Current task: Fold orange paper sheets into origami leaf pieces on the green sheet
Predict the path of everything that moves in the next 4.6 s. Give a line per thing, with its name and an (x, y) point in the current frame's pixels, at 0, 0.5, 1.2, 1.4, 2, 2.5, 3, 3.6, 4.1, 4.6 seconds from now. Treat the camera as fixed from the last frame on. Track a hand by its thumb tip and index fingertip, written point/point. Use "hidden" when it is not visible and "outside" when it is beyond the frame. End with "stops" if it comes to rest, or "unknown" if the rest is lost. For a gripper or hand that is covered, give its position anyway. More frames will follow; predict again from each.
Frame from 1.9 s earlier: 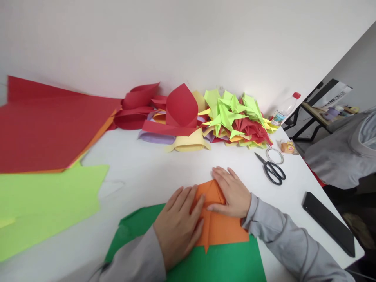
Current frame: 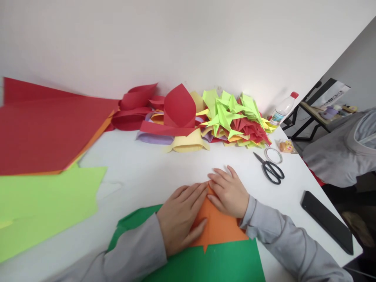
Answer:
left hand: (204, 216)/(210, 193) (207, 214)/(209, 192) (203, 214)/(206, 202) (202, 218)/(201, 220) (203, 217)/(206, 212) (203, 219)/(207, 214) (203, 220)/(207, 214) (206, 210)/(209, 194) (208, 213)/(210, 195) (206, 212)/(200, 199)
right hand: (208, 196)/(206, 186) (208, 197)/(205, 188) (209, 195)/(207, 190) (209, 194)/(207, 190) (208, 194)/(206, 194) (208, 190)/(208, 194) (212, 182)/(209, 187) (210, 187)/(208, 183) (209, 190)/(206, 183) (212, 188)/(208, 184)

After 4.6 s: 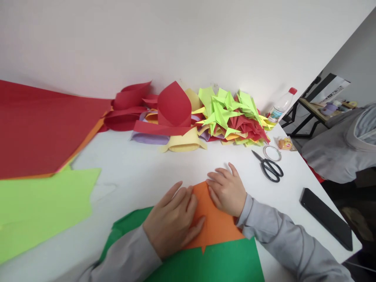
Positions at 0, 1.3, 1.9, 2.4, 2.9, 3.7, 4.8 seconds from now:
folded orange paper: (208, 219) (206, 221) (206, 221) (203, 220) (201, 222) (193, 226) (190, 225)
left hand: (203, 213)/(197, 200) (196, 203)/(201, 194) (197, 216)/(195, 221) (185, 202)/(191, 206) (183, 197)/(195, 196) (183, 196)/(191, 191) (183, 195)/(190, 192)
right hand: (209, 188)/(205, 183) (203, 199)/(198, 195) (204, 197)/(200, 194) (206, 197)/(202, 194) (198, 207)/(194, 195) (196, 219)/(196, 217) (192, 230)/(200, 229)

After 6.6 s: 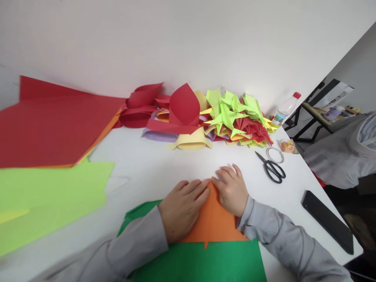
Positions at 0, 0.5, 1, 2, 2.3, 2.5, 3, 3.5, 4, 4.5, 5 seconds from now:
folded orange paper: (209, 216) (208, 217) (209, 218) (208, 219) (208, 219) (208, 218) (208, 220) (208, 219) (211, 210) (211, 209) (213, 215)
left hand: (197, 204)/(209, 191) (197, 206)/(210, 191) (198, 206)/(213, 187) (199, 205)/(210, 194) (197, 208)/(209, 194) (197, 208)/(211, 192) (200, 205)/(209, 192) (201, 204)/(204, 195) (202, 200)/(203, 193) (205, 214)/(192, 233) (190, 181)/(190, 186)
right hand: (218, 185)/(211, 180) (216, 189)/(210, 191) (222, 184)/(213, 181) (221, 185)/(211, 183) (220, 184)/(210, 183) (220, 184)/(210, 182) (219, 185)/(210, 183) (221, 185)/(210, 183) (220, 183)/(212, 175) (218, 184)/(217, 173) (215, 195)/(216, 181)

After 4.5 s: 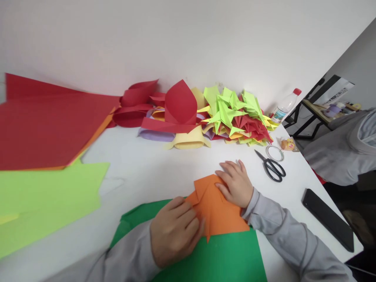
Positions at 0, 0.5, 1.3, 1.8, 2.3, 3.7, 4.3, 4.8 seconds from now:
folded orange paper: (210, 209) (212, 215) (214, 220) (211, 225) (223, 218) (209, 237) (212, 231) (208, 212)
left hand: (203, 215)/(190, 235) (187, 182)/(188, 186) (197, 198)/(204, 189) (194, 197)/(205, 185) (198, 200)/(200, 200) (201, 198)/(207, 192) (201, 200)/(205, 197) (193, 189)/(193, 186)
right hand: (217, 184)/(216, 173) (213, 195)/(215, 181) (221, 193)/(218, 180) (222, 188)/(212, 183) (218, 176)/(215, 181) (208, 193)/(214, 196) (208, 192)/(213, 190) (216, 181)/(213, 178)

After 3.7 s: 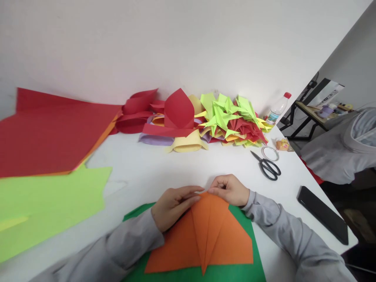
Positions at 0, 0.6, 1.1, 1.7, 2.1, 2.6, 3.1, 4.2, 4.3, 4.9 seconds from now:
folded orange paper: (207, 234) (210, 229) (206, 212) (206, 214) stops
left hand: (199, 197)/(204, 192) (199, 199)/(203, 197) (191, 190)/(191, 187) (198, 213)/(200, 199) (189, 198)/(199, 196) (189, 193)/(192, 194) (188, 195)/(197, 186) (189, 198)/(198, 199) (189, 197)/(198, 199) (180, 199)/(196, 196)
right hand: (205, 192)/(212, 195) (205, 192)/(210, 191) (213, 182)/(211, 179) (215, 192)/(210, 193) (222, 195)/(209, 190) (216, 198)/(213, 194) (211, 183)/(219, 189) (214, 192)/(210, 175) (214, 193)/(210, 175) (216, 196)/(211, 174)

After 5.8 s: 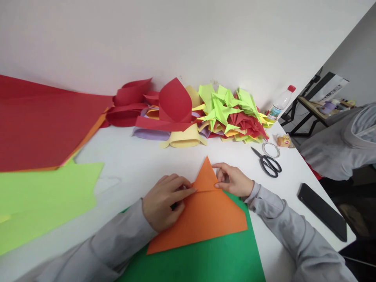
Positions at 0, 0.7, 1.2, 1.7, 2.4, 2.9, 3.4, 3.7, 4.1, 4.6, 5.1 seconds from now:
left hand: (179, 197)/(198, 192) (179, 197)/(196, 195) (179, 196)/(196, 195) (178, 193)/(196, 187) (179, 194)/(196, 191) (180, 191)/(195, 193) (185, 195)/(203, 191) (185, 198)/(203, 193) stops
right hand: (215, 188)/(210, 169) (215, 188)/(210, 169) (215, 188)/(211, 169) (216, 187)/(209, 167) (216, 187)/(207, 181) (215, 187)/(206, 182) (215, 188)/(207, 182) (215, 188)/(208, 185) (214, 188)/(209, 186) (216, 187)/(209, 191) (216, 189)/(208, 192)

